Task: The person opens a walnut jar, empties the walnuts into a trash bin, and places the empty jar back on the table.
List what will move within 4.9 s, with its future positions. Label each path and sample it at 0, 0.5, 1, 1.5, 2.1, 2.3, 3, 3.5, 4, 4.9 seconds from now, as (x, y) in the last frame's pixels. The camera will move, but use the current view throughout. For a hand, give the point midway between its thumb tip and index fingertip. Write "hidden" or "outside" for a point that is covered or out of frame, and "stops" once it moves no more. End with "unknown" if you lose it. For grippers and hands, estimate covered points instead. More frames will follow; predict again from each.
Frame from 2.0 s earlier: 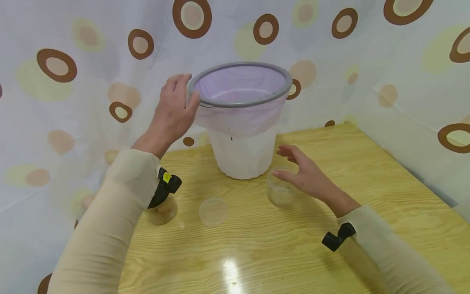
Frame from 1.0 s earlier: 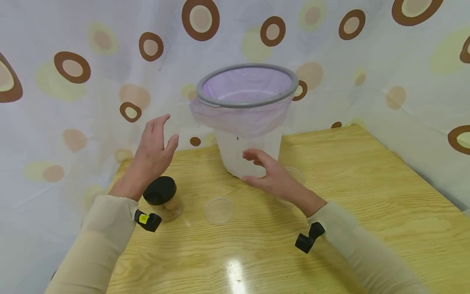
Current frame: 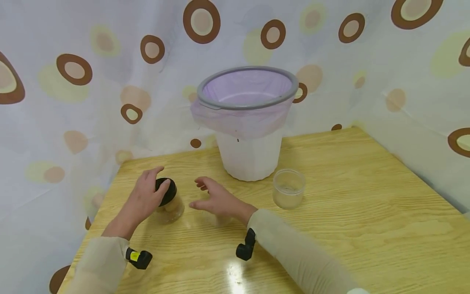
clear plastic jar: (171, 207) (174, 202) (172, 201) (175, 198) (194, 193) (201, 193) (234, 196) (250, 197) (260, 194) (266, 195)
black jar lid: (163, 191) (164, 190) (165, 191) (169, 188) (187, 184) (194, 185) (225, 189) (237, 193) (247, 193) (253, 195)
bunch of walnuts: (171, 209) (173, 204) hidden hidden (194, 196) (202, 195) (235, 199) (252, 200) (257, 197) hidden
left hand: (175, 172) (178, 179) (178, 179) (181, 176) (199, 172) (205, 172) (233, 176) (245, 181) (252, 186) (259, 184)
right hand: (200, 189) (180, 197) (171, 196) (174, 193) (189, 191) (190, 196) (227, 194) (246, 194) (257, 192) (261, 193)

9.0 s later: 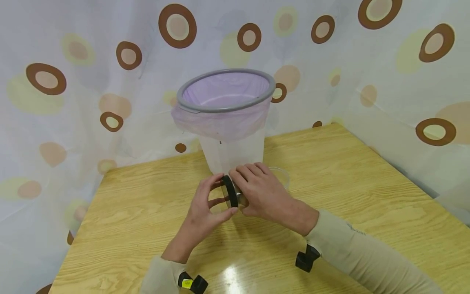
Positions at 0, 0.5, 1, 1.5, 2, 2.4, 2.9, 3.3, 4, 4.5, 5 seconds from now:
black jar lid: (230, 192) (230, 193) (230, 193) (228, 193) (227, 196) (226, 195) (224, 194) (221, 193) (221, 196) (221, 201) (219, 200)

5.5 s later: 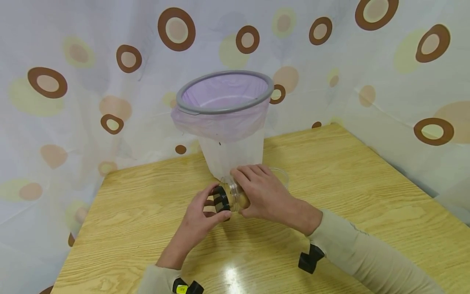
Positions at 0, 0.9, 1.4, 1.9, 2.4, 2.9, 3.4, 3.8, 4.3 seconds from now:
clear plastic jar: (242, 193) (244, 188) (246, 182) (250, 173) (252, 162) (254, 152) (254, 140) (253, 126) (251, 105)
black jar lid: (221, 202) (209, 203) (190, 213) (178, 228) (174, 236) (171, 239) stops
bunch of walnuts: (236, 196) (236, 194) (238, 189) (243, 180) (245, 169) (246, 159) (246, 147) (245, 134) (242, 115)
left hand: (231, 194) (219, 195) (204, 205) (194, 220) (191, 230) (193, 210) (194, 160) (195, 114) (205, 91)
right hand: (242, 190) (244, 185) (246, 180) (252, 172) (253, 161) (254, 152) (253, 141) (254, 131) (251, 112)

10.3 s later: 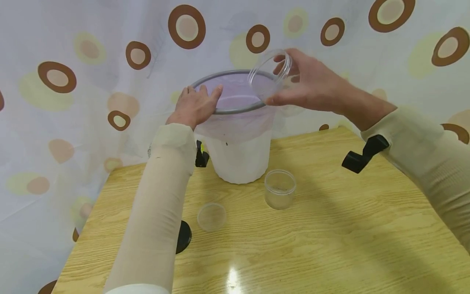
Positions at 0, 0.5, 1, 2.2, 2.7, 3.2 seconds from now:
clear plastic jar: hidden (275, 107) (269, 141) (257, 203) (252, 214) (252, 219)

